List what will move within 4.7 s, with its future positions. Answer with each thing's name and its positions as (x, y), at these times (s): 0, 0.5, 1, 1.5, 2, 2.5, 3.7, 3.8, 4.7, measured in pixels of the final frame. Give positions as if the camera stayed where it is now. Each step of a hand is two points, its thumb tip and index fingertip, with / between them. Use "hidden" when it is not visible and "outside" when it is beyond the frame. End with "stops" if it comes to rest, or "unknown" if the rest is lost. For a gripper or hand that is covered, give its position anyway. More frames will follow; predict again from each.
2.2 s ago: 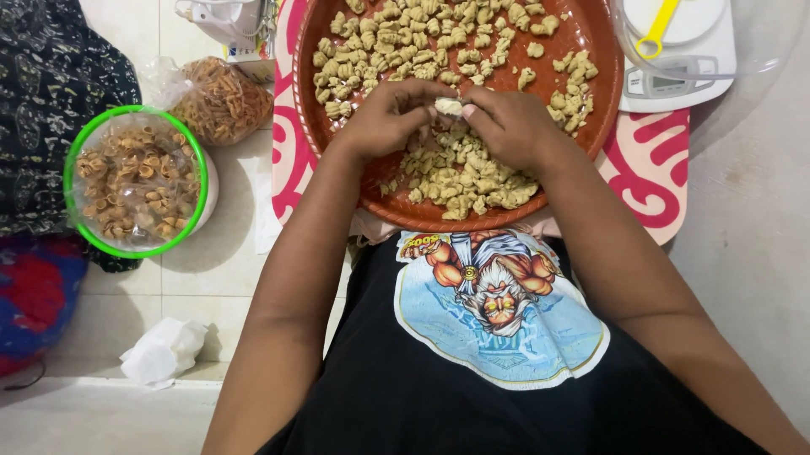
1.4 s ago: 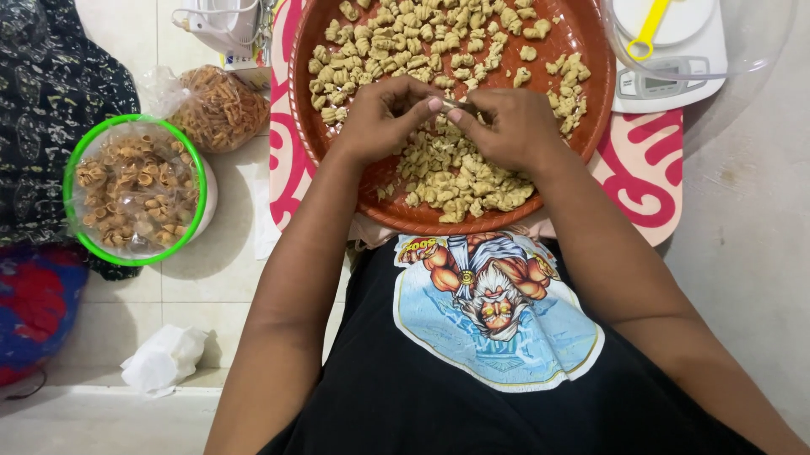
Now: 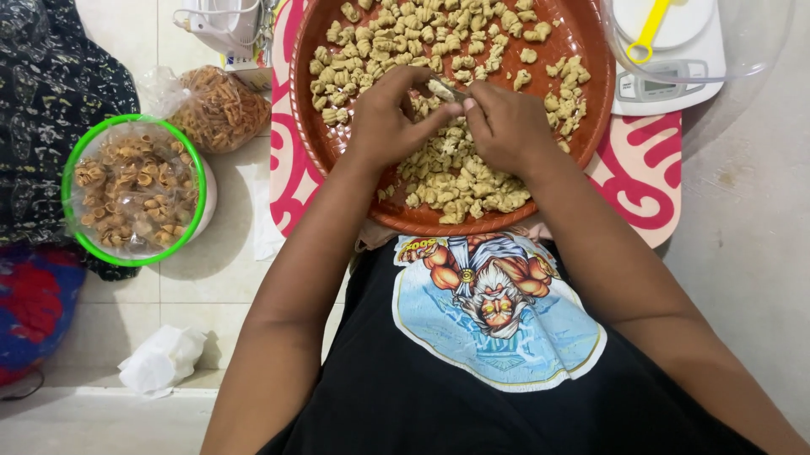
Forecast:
metal fork: (461, 96) (461, 95) (460, 93) (460, 99) (459, 105) (463, 103) (478, 92) (478, 75) (497, 75)
small pale dough piece: (439, 90) (442, 88) (442, 83) (440, 85) (441, 91) (439, 86) (414, 76) (416, 77) (415, 105)
left hand: (455, 110)/(433, 80) (437, 90)/(432, 78) (465, 103)/(430, 64) (444, 95)/(435, 70) (443, 106)/(435, 84) (434, 94)/(428, 95) (417, 80)/(420, 78) (416, 87)/(421, 71) (416, 110)/(423, 96)
right hand: (472, 101)/(473, 112) (474, 100)/(473, 110) (476, 107)/(467, 102) (477, 113)/(462, 98) (477, 120)/(472, 125) (479, 112)/(471, 123) (484, 99)/(482, 110) (490, 81)/(491, 101) (535, 90)/(501, 70)

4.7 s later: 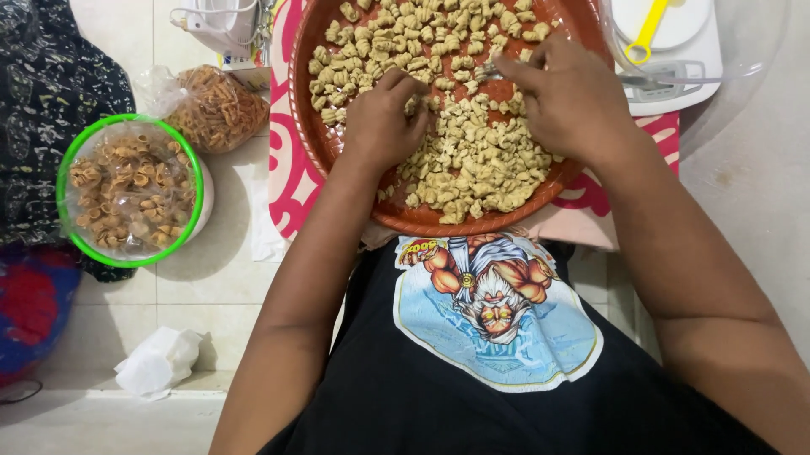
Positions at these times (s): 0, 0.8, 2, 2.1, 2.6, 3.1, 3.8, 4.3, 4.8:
metal fork: (496, 71) (703, 18) (625, 62) (638, 58) (624, 71) (512, 110) stops
small pale dough piece: (414, 102) hidden hidden hidden hidden (446, 87) (453, 83) (459, 81) (466, 97)
left hand: (415, 108)/(422, 94) (422, 108)/(426, 96) (426, 110)/(431, 98) (426, 110)/(432, 99) (429, 104)/(434, 95) (444, 93)/(441, 82) (404, 65)/(411, 56) (453, 86)/(455, 86) (459, 108)/(456, 95)
right hand: (535, 86)/(500, 66) (594, 81)/(570, 71) (536, 110)/(510, 93) (539, 94)/(508, 88) (519, 86)/(498, 72) (484, 98)/(466, 81) (492, 94)/(485, 88) (460, 97)/(472, 74) (478, 98)/(469, 85)

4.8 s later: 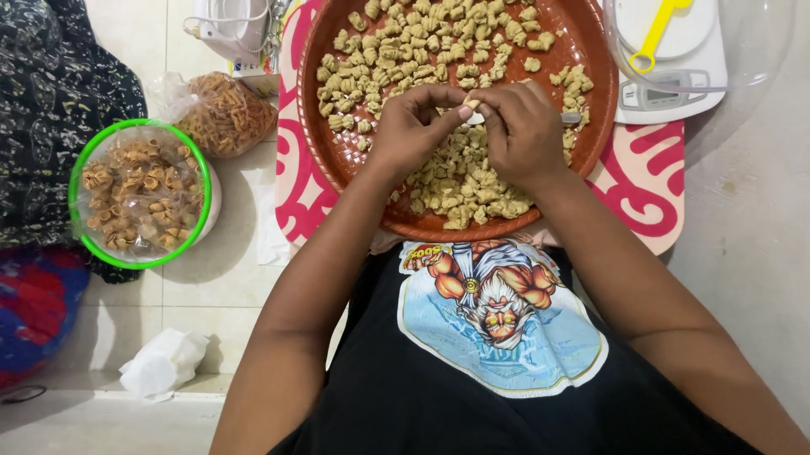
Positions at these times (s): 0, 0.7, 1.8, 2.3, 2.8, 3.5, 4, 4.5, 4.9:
pale lump of dough: hidden hidden hidden (503, 183) (492, 167) (464, 164) (478, 155) (488, 123) (481, 128)
left hand: (465, 115)/(463, 103) (488, 169)/(482, 160) (482, 181)/(474, 165) (489, 196)/(492, 160) (480, 177)/(479, 166) (461, 162)/(463, 171) (474, 158)/(474, 164) (478, 136)/(486, 117) (478, 139)/(481, 121)
right hand: (485, 106)/(475, 93) (512, 114)/(510, 118) (493, 173)/(498, 168) (505, 209)/(517, 175) (508, 171)/(502, 147) (501, 181)/(493, 166) (488, 148)/(483, 143) (497, 123)/(493, 111) (487, 130)/(485, 127)

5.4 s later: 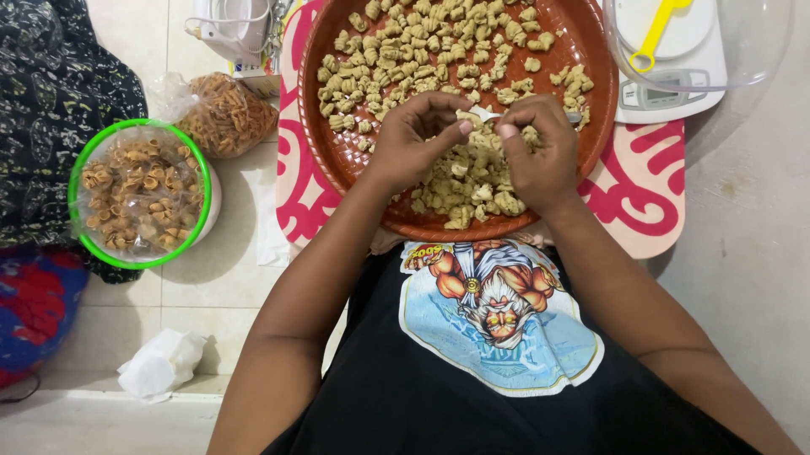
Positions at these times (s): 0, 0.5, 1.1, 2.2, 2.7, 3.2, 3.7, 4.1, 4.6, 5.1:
pale lump of dough: (468, 120) (475, 129) (474, 121) (472, 141) (467, 156) (464, 134) (475, 135) (473, 138) (476, 133) (472, 145)
left hand: (466, 129)/(465, 105) (468, 131)/(463, 103) (463, 122)/(462, 105) (466, 147)/(465, 135) (471, 168)/(467, 155) (463, 127)/(461, 115) (464, 133)/(469, 129) (464, 140)/(471, 135) (466, 136)/(465, 131) (461, 141)/(475, 145)
right hand: (507, 121)/(502, 124) (484, 127)/(484, 124) (474, 134)/(482, 118) (477, 139)/(481, 139) (510, 132)/(506, 147) (469, 144)/(478, 121) (486, 131)/(476, 127) (483, 137)/(489, 126) (486, 131)/(482, 123) (487, 137)/(477, 138)

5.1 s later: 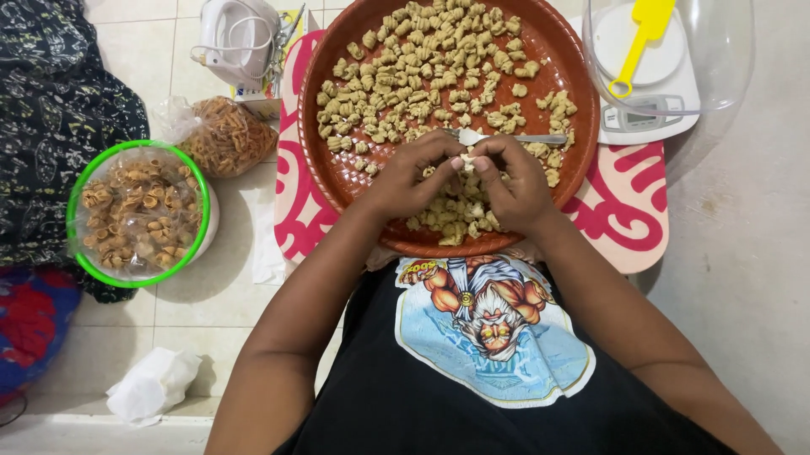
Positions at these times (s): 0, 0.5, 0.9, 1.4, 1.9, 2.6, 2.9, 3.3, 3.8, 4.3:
left hand: (457, 158)/(469, 162) (459, 149)/(459, 137) (452, 149)/(464, 153) (459, 157)/(461, 148) (462, 157)/(457, 149) (454, 147)/(461, 142) (454, 150)/(464, 147) (459, 152)/(462, 130) (460, 154)/(461, 146) (467, 161)/(468, 150)
right hand: (481, 155)/(472, 155) (472, 150)/(470, 140) (469, 154)/(470, 152) (483, 141)/(481, 141) (476, 149)/(474, 144) (490, 145)/(482, 141) (477, 148)/(479, 143) stops

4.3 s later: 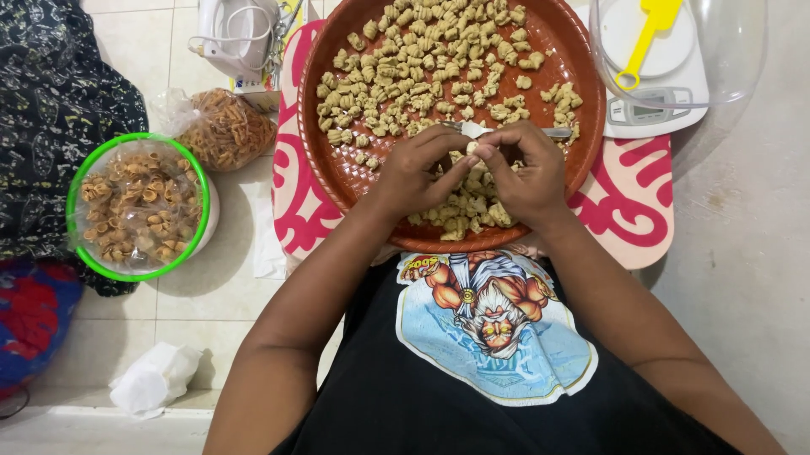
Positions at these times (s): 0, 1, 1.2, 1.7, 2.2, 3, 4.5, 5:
metal fork: (509, 131) (509, 131) (509, 131) (509, 131) (509, 131) (509, 132) (509, 117) (481, 171)
pale lump of dough: (473, 148) (479, 147) (478, 148) (479, 150) (487, 153) (438, 112) (450, 120) (467, 126)
left hand: (470, 154)/(472, 143) (473, 151)/(471, 143) (469, 151)/(473, 142) (473, 152)/(468, 156) (474, 156)/(479, 148) (439, 114)/(443, 106) (443, 122)/(448, 119) (463, 134)/(464, 127)
right hand: (480, 144)/(483, 142) (484, 140)/(482, 140) (487, 139)/(480, 142) (488, 136)/(482, 141) (502, 136)/(486, 148) (496, 130)/(491, 129) (490, 126)/(499, 106) (475, 132)/(476, 121)

